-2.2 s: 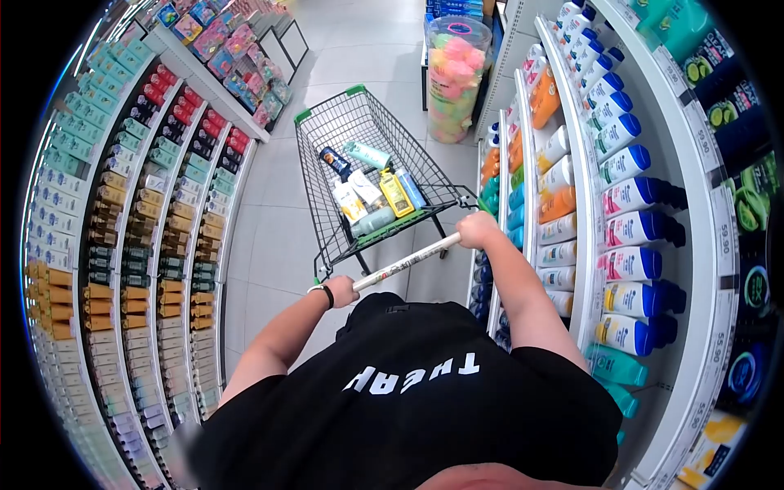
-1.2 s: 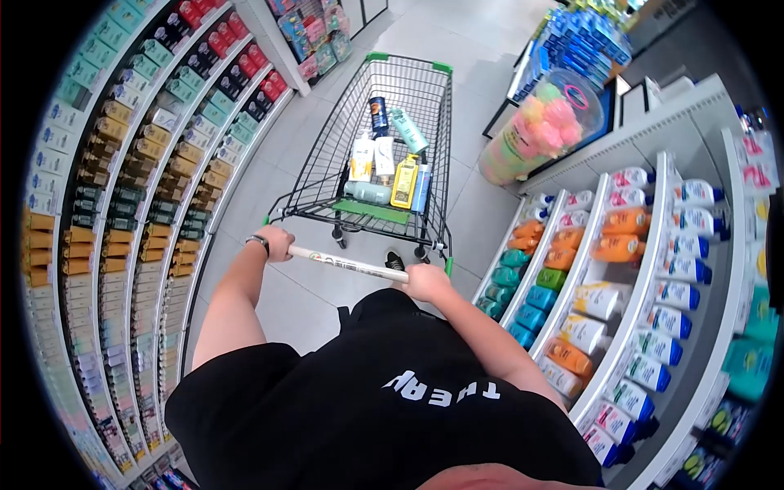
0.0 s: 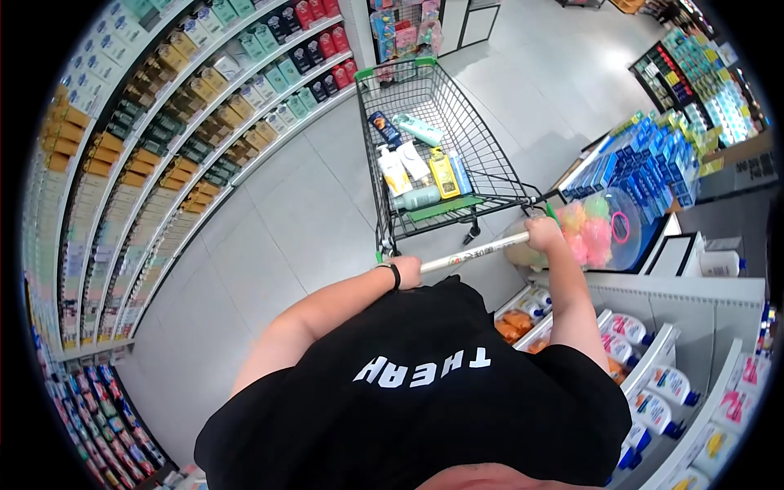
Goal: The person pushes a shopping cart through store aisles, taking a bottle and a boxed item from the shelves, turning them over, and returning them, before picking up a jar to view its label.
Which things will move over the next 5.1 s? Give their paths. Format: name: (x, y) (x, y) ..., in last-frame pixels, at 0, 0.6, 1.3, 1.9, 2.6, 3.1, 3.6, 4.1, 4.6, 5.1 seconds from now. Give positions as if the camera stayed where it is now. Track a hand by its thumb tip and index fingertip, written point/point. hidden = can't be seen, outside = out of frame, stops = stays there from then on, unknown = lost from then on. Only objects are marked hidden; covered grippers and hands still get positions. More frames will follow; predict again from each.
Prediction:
wire shopping cart with green trim: (423, 159) (425, 153) (416, 154) (375, 138) (348, 113) (349, 103) (353, 86) (343, 89) (296, 103) (261, 117)
left hand: (417, 279)/(413, 273) (462, 266)/(454, 265) (383, 280)/(373, 275) (341, 270)/(330, 265) (420, 194)/(412, 202) (450, 156)/(442, 165) (443, 140)/(436, 149) (435, 137)/(427, 144) (384, 141)/(377, 150) (326, 162)/(319, 174)
right hand: (528, 237)/(531, 231) (536, 188)/(535, 182) (495, 227)/(494, 221) (455, 222)/(454, 217) (451, 103)/(451, 101) (432, 69)/(432, 67) (417, 61)/(414, 60) (408, 63)/(410, 60) (368, 68)/(367, 66) (338, 82)/(337, 84)

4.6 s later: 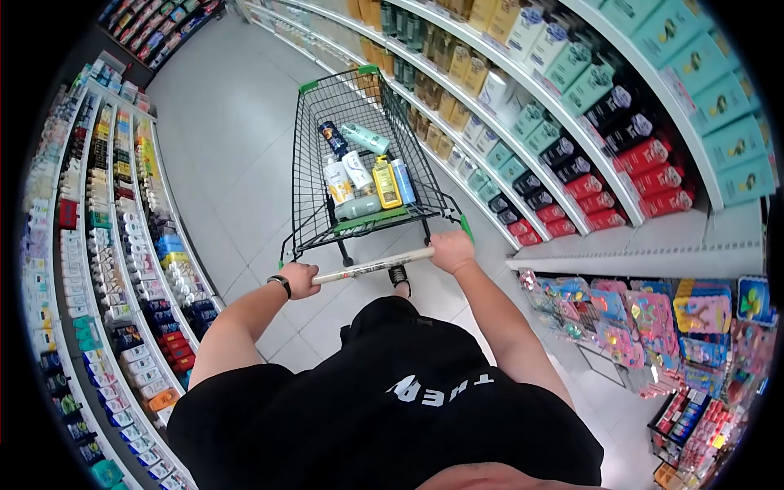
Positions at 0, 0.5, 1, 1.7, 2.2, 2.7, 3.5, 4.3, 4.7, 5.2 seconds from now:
wire shopping cart with green trim: (359, 170) (349, 129) (363, 115) (396, 100) (394, 92) (371, 83) (333, 67) (319, 56) (314, 46) (300, 39)
left hand: (317, 286)/(309, 278) (291, 227)/(283, 221) (320, 211)/(310, 208) (364, 206)/(351, 205) (360, 196)/(349, 195) (341, 172)/(331, 171) (327, 118)/(317, 121) (305, 96)/(297, 99) (292, 92)/(284, 94) (280, 83)/(272, 85)
right hand: (433, 249)/(437, 247) (405, 215)/(411, 212) (433, 184)/(436, 181) (469, 157)/(469, 156) (464, 152)/(466, 149) (444, 128)/(445, 128) (410, 81)/(413, 80) (383, 61)/(385, 62) (369, 56)/(371, 56) (352, 43)/(354, 46)

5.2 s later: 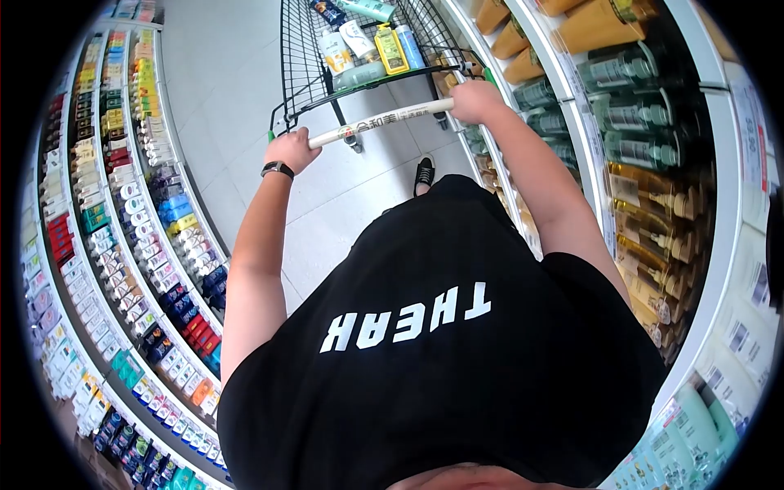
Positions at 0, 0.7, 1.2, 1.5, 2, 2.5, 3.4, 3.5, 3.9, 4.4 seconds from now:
wire shopping cart with green trim: (361, 49) (337, 7) outside outside outside outside outside outside outside outside
left hand: (316, 147)/(302, 143) (290, 95)/(276, 95) (267, 47)/(257, 47) (264, 31)/(255, 32) (257, 12)/(248, 13) outside outside outside outside outside
right hand: (460, 110)/(460, 106) (426, 44)/(426, 44) (389, 6)/(393, 6) outside outside outside outside outside outside outside

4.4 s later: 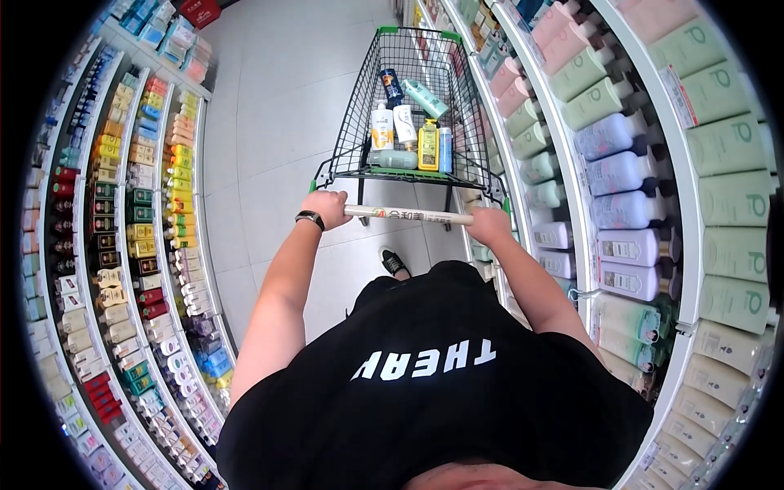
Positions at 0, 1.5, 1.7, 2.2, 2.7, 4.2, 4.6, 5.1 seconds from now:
wire shopping cart with green trim: (410, 126) (396, 33) (393, 28) (385, 14) outside outside outside outside
left hand: (347, 214)/(337, 206) (342, 108)/(331, 105) (341, 102)/(330, 100) (332, 84)/(321, 81) (315, 54)/(306, 51) (280, 47)/(270, 47) (283, 51)/(273, 51) (292, 43)/(283, 48)
right hand: (469, 224)/(475, 223) (456, 96)/(460, 94) (453, 90)/(457, 87) (439, 65)/(444, 63) (413, 36)/(417, 33) (365, 17)/(370, 16) (365, 10)/(368, 7) outside

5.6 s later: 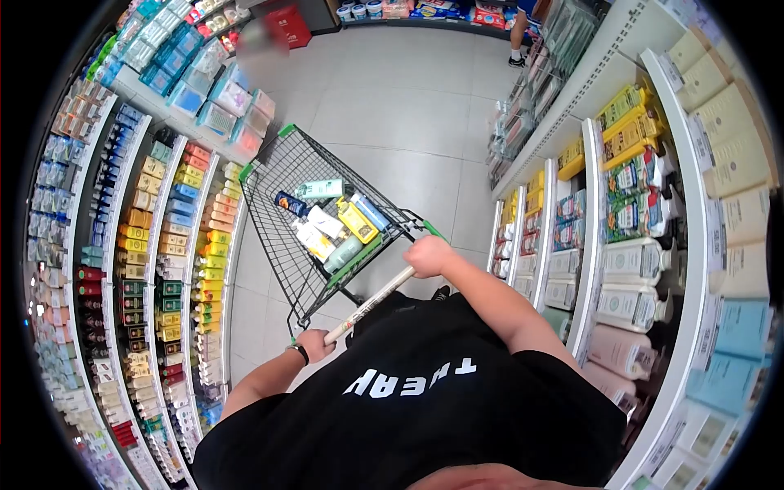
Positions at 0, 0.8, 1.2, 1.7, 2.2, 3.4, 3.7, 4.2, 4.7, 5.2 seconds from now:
wire shopping cart with green trim: (331, 223) (283, 204) (262, 195) (242, 200) (236, 197) (224, 185) (220, 199) (205, 227) (199, 234) (196, 232)
left hand: (334, 345)/(327, 343) (334, 316)/(327, 317) (319, 291)/(318, 295) (309, 275)/(307, 279) (311, 255)/(308, 263) (308, 182)/(311, 193) (314, 186)/(317, 196) (293, 197)/(297, 206) (273, 192)/(278, 201) (263, 189)/(270, 199)
right hand: (418, 270)/(419, 264) (385, 215)/(384, 204) (355, 185)/(354, 177) (331, 169)/(331, 162) (314, 151)/(313, 148) (268, 123)/(266, 124) (257, 126)/(256, 126) (231, 147)/(230, 147) (218, 156)/(217, 155) (218, 157)/(216, 156)

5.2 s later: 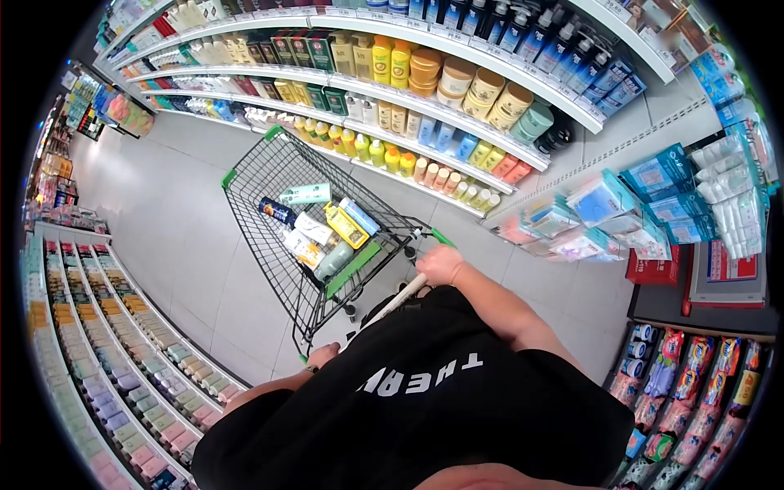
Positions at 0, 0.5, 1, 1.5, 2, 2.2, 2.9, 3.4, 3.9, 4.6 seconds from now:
wire shopping cart with green trim: (318, 230) (321, 229) (320, 227) (318, 226) (318, 225) (317, 224) (318, 222) (320, 210) (339, 187) (329, 186)
left hand: (344, 354)/(337, 353) (345, 358)/(338, 353) (346, 355)/(339, 350) (344, 351)/(336, 348) (345, 351)/(337, 348) (345, 349)/(337, 347) (346, 344)/(337, 343) (353, 328)/(344, 327) (363, 308)/(351, 313) (358, 303)/(346, 303)
right hand: (425, 276)/(429, 270) (425, 271)/(430, 267) (424, 267)/(428, 264) (423, 263)/(427, 260) (422, 262)/(427, 258) (423, 262)/(427, 258) (425, 254)/(428, 251) (427, 230)/(431, 225) (430, 201)/(433, 194) (476, 157)/(476, 149)

